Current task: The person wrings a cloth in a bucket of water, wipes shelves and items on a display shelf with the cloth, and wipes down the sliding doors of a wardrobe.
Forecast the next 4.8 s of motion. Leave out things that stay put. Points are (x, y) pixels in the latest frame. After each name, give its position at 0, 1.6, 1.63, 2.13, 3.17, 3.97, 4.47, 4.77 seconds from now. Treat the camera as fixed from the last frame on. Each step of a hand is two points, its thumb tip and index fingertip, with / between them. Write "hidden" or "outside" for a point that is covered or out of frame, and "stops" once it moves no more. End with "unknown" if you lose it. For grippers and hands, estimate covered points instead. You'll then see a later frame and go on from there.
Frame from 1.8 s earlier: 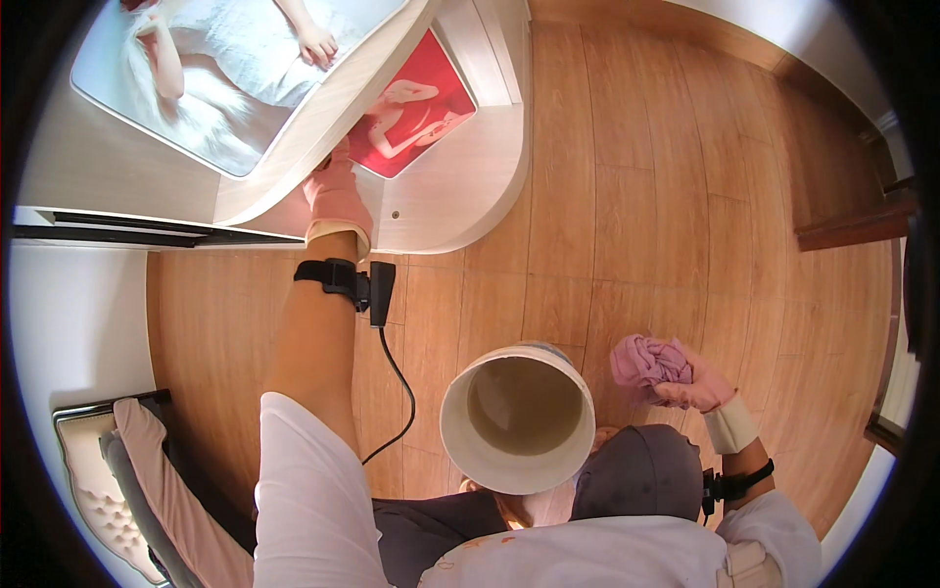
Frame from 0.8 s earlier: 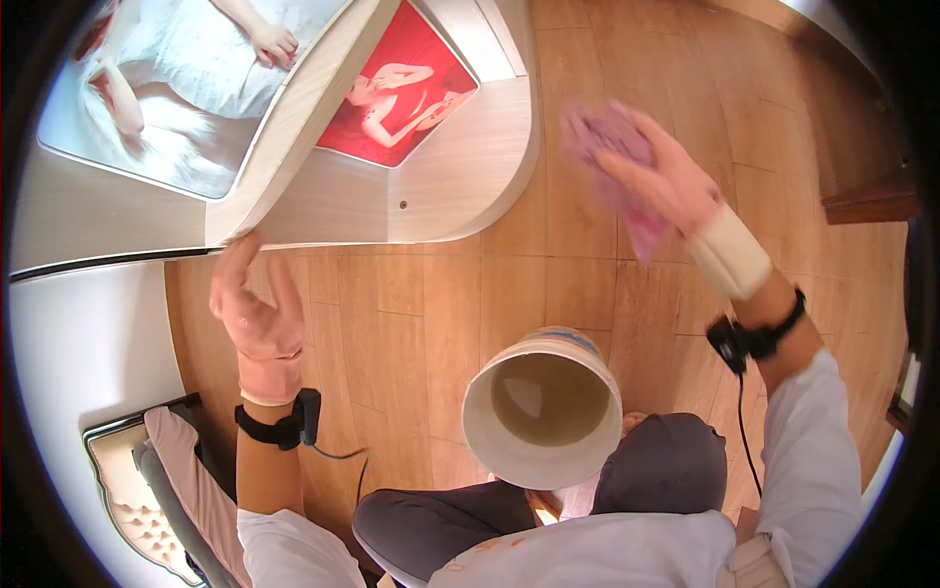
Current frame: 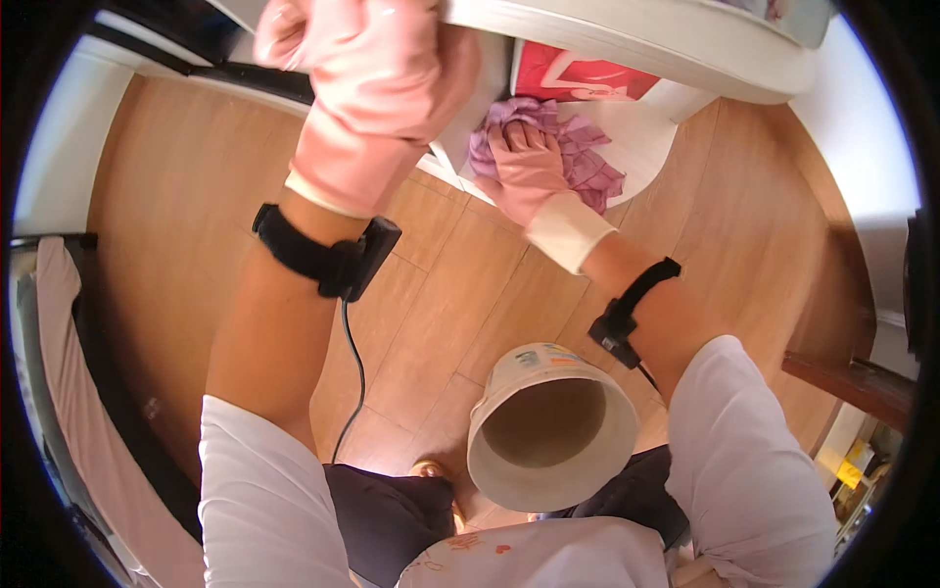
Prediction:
pink cleaning cloth: (546, 147) (736, 136) (737, 141) (566, 146) (638, 245) hidden hidden (739, 35)
left hand: (430, 4)/outside (480, 36)/outside (474, 39)/outside (472, 37)/outside (426, 160)/(432, 76) unknown
right hand: (484, 178)/(497, 126) (785, 66)/(771, 35) (795, 63)/(774, 31) (572, 162)/(573, 115) (644, 277)/(656, 218) unknown

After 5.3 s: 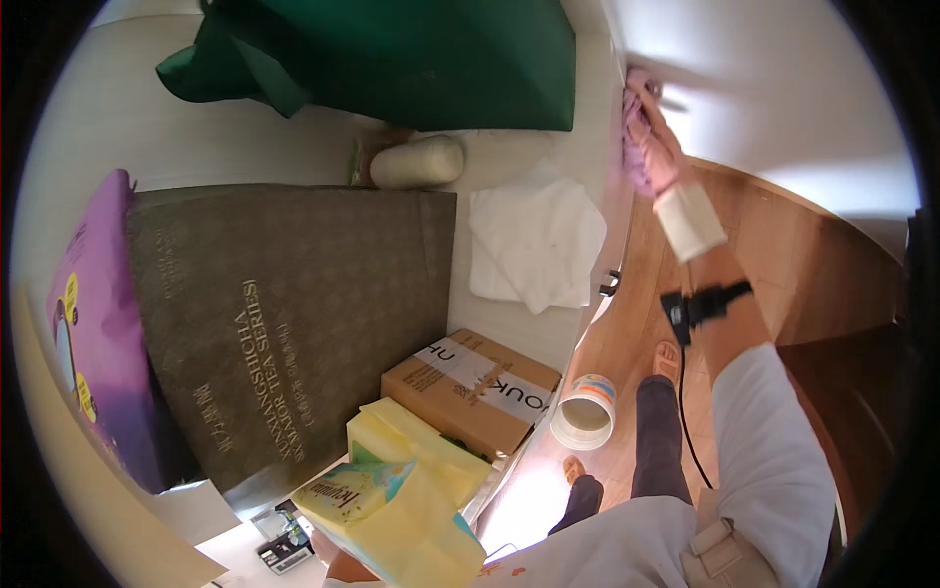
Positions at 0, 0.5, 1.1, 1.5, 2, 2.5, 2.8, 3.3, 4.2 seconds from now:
pink cleaning cloth: (640, 135) (615, 335) (636, 395) (624, 402) (606, 419) (605, 375) (596, 259) (637, 417) (598, 458)
cardboard box stacked with yellow wipe packs: (433, 448) (433, 448) (433, 448) (433, 448) (456, 441) (448, 447) (444, 441) (479, 447) (504, 353)
small yellow packet: (381, 385) (381, 385) (381, 385) (381, 385) (381, 385) (381, 385) (381, 385) (381, 385) (417, 317)
blue lighter: hidden hidden hidden (438, 413) hidden hidden hidden hidden (471, 340)
left hand: (451, 491)/(418, 433) (457, 494)/(422, 435) (478, 421)/(431, 373) (442, 419)/(436, 391) (454, 426)/(455, 384) (464, 445)/(478, 410) (445, 422)/(474, 389) (480, 460)/(499, 416) (476, 341)/(414, 292)
right hand: (627, 112)/(630, 81) (621, 302)/(614, 297) (640, 378)/(636, 306) (590, 383)/(585, 332) (581, 406)/(575, 363) (585, 338)/(588, 280) (547, 323)/(517, 294) (635, 380)/(620, 322) (601, 449)/(594, 413)

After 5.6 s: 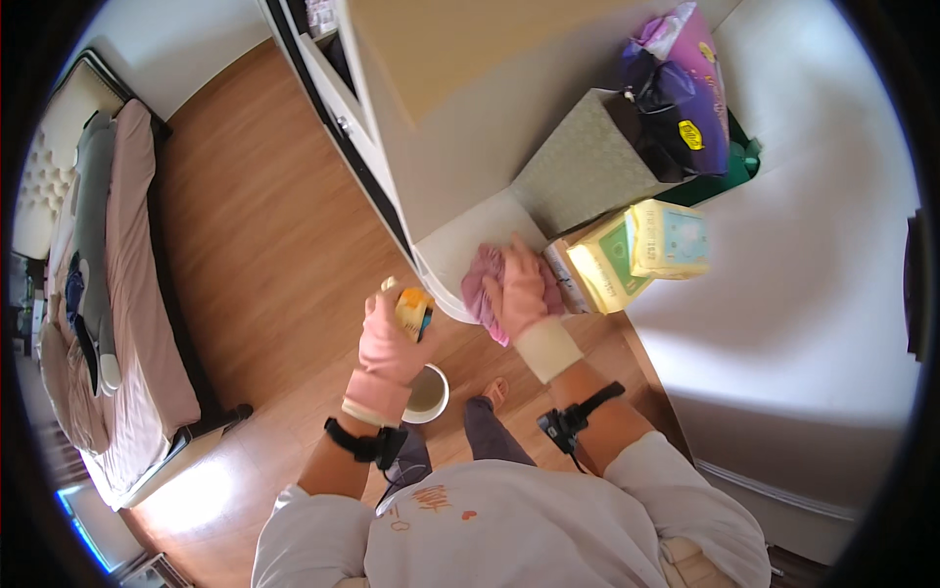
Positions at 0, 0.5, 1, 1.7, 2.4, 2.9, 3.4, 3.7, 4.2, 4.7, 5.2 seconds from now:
pink cleaning cloth: (496, 290) (470, 265) (484, 260) (477, 302) (499, 306) (553, 366) (612, 412) (630, 442) (651, 326) (674, 304) (695, 250)
small yellow packet: (410, 309) (353, 375) (354, 344) (359, 343) (453, 277) (501, 228) (512, 224) stops
blue lighter: (425, 322) (371, 382) (371, 357) (378, 356) (477, 296) (516, 289) (554, 283) stops
green gift bag: (727, 165) (727, 165) (727, 165) (727, 165) (727, 165) (727, 165) (727, 165) (727, 165) (727, 165) (707, 153) (743, 112)
left hand: (429, 324)/(405, 285) (372, 386)/(345, 353) (370, 360)/(348, 322) (380, 359)/(357, 318) (454, 293)/(457, 245) (489, 243)/(507, 193) (504, 249)/(492, 181) (566, 284)/(568, 235) (767, 168)/(792, 147) (695, 130)/(691, 127) (723, 54)/(737, 64)
right hand: (484, 278)/(498, 243) (432, 273)/(447, 221) (447, 239)/(477, 208) (453, 319)/(445, 280) (489, 321)/(493, 278) (557, 381)/(565, 347) (609, 416)/(624, 398) (631, 438)/(649, 427) (648, 331)/(651, 309) (673, 308)/(674, 292) (696, 262)/(705, 245)

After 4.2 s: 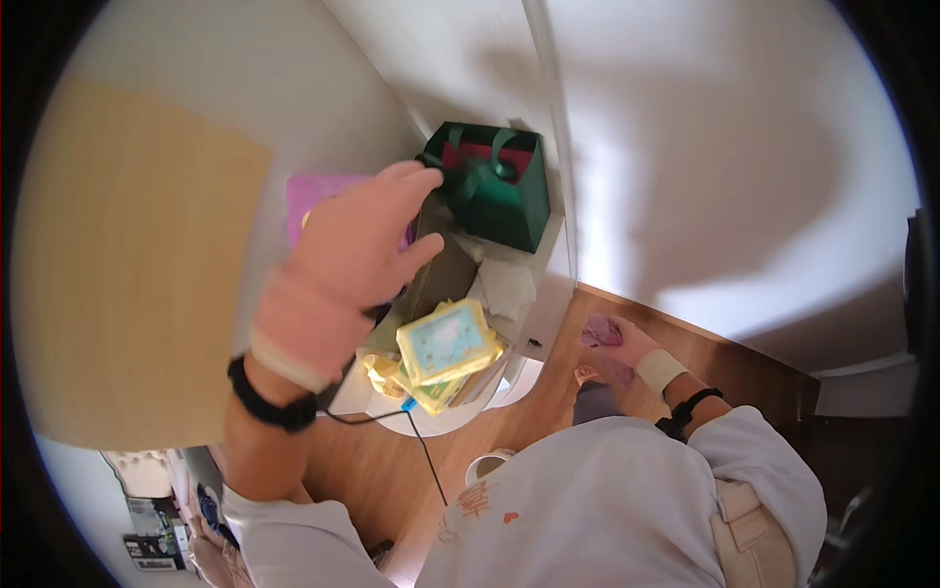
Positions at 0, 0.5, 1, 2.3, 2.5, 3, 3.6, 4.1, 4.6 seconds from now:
pink cleaning cloth: (604, 338) (626, 293) (582, 249) (533, 233) (544, 239) (612, 271) (596, 256) hidden outside
green gift bag: (492, 184) (495, 173) (451, 128) (441, 122) (456, 138) (491, 165) (499, 166) (489, 191) (489, 191)
left hand: (421, 229)/(428, 167) (454, 180)/(456, 177) (362, 140)/(382, 125) (356, 147)/(372, 122) (391, 163)/(406, 142) (445, 180)/(455, 177) (475, 193)/(473, 173) (428, 250)/(411, 200) (243, 359)/(211, 345)
right hand: (597, 348)/(600, 318) (623, 301)/(625, 278) (587, 262)/(596, 229) (518, 247)/(509, 211) (528, 249)/(521, 215) (614, 277)/(614, 255) (597, 260)/(586, 243) unknown

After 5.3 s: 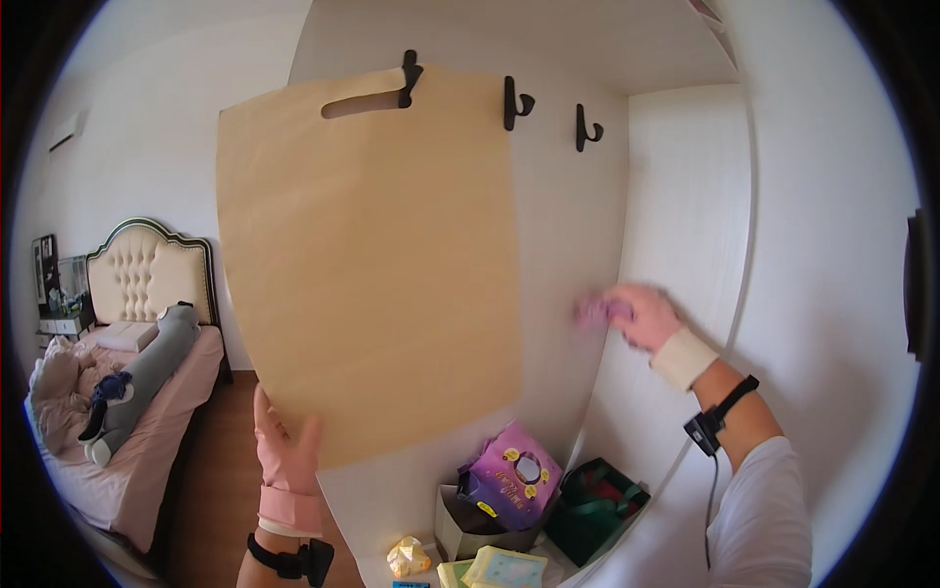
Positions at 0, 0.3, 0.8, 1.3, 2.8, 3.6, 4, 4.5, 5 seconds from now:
pink cleaning cloth: (602, 310) (598, 242) (585, 244) hidden (339, 462) (379, 538) (355, 530) (309, 454) (281, 268)
large flat brown paper bag: (370, 265) (347, 273) (360, 365) (311, 414) (297, 405) (297, 405) (297, 405) (297, 405) hidden
left hand: (307, 413)/(260, 378) (230, 406)/(220, 382) (192, 436)/(218, 399) (197, 456)/(224, 431) (174, 582)/(180, 586) (146, 513)/(150, 517) (179, 471)/(181, 475) (237, 421)/(240, 427) (271, 379)/(276, 385)
right hand: (612, 315)/(611, 297) (589, 221)/(619, 208) (525, 225)/(561, 193) (397, 388)/(397, 330) (346, 465)/(330, 431) (376, 543)/(381, 531) (361, 526)/(364, 526) (311, 444)/(326, 445) (281, 265)/(287, 255)

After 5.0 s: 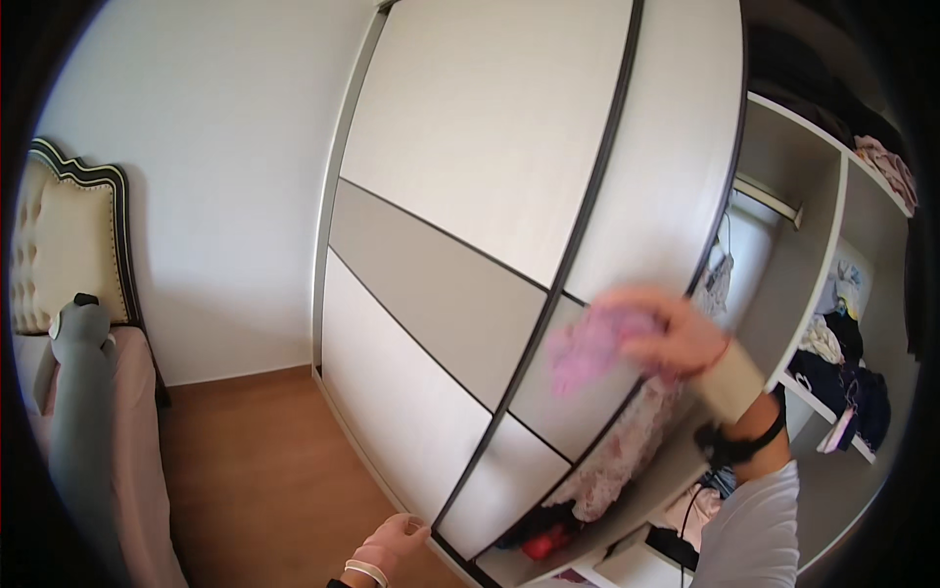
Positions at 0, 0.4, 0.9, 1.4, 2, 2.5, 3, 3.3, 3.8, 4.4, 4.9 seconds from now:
pink cleaning cloth: (595, 345) (603, 49) (620, 18) (498, 39) (401, 101) (401, 29) (410, 33) (419, 22) (421, 28) (426, 36) (424, 40)
white sliding wardrobe door with grey band: (448, 279) (448, 279) (448, 279) (448, 279) (439, 165) (396, 146) (419, 144) stops
left hand: (428, 527)/(419, 521) (401, 451)/(394, 446) (362, 401)/(365, 397) (345, 379)/(349, 374) (342, 300)/(345, 305) (322, 274)/(324, 277) (322, 281)/(326, 285) (328, 285)/(332, 289) (321, 282)/(323, 291) (332, 262)/(332, 273) (333, 268)/(332, 278)
right hand: (625, 347)/(607, 304) (590, 101)/(581, 63) (591, 42)/(592, 19) (503, 55)/(496, 43) (410, 111)/(403, 106) (401, 40)/(398, 31) (410, 41)/(412, 31) (420, 35)/(420, 21) (419, 34)/(424, 25) (424, 35)/(427, 31) (423, 41)/(425, 39)

